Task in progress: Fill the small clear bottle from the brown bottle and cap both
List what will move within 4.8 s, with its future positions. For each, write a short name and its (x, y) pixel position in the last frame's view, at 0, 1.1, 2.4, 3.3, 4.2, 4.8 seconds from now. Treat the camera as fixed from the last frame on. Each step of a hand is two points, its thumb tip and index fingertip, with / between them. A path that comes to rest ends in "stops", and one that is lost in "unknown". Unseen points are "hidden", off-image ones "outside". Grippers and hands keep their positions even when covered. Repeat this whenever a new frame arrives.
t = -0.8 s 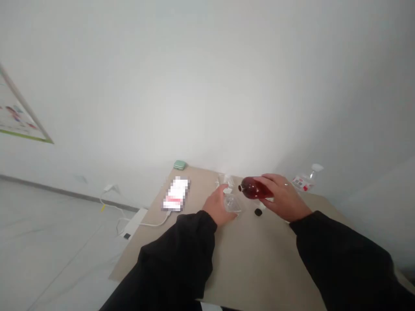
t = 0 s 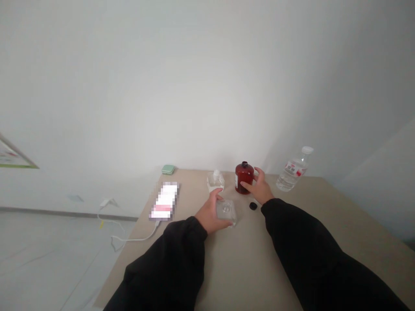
large crumpled white tissue: hidden (299, 213) (285, 214) (230, 205) (225, 205) (228, 200)
left hand: (231, 225)/(221, 189) (231, 226)/(221, 191) (230, 226)/(222, 190) (232, 226)/(223, 189) (233, 223)/(221, 187) (232, 211)/(224, 187)
right hand: (242, 182)/(254, 168) (263, 200)/(255, 196) (288, 217)/(285, 215) (230, 210)/(223, 198) (228, 206)/(227, 205) (226, 199)/(227, 200)

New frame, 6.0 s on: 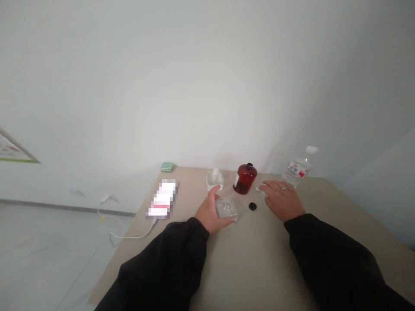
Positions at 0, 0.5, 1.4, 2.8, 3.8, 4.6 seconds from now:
white pump cap with tube: (259, 190) (254, 193) (229, 201) stops
left hand: (233, 222)/(218, 187) (232, 222)/(219, 187) (231, 219)/(228, 191) (232, 220)/(235, 195) stops
right hand: (268, 194)/(259, 189) (249, 197)/(247, 188) (224, 205)/(226, 199) (228, 205)/(226, 197) stops

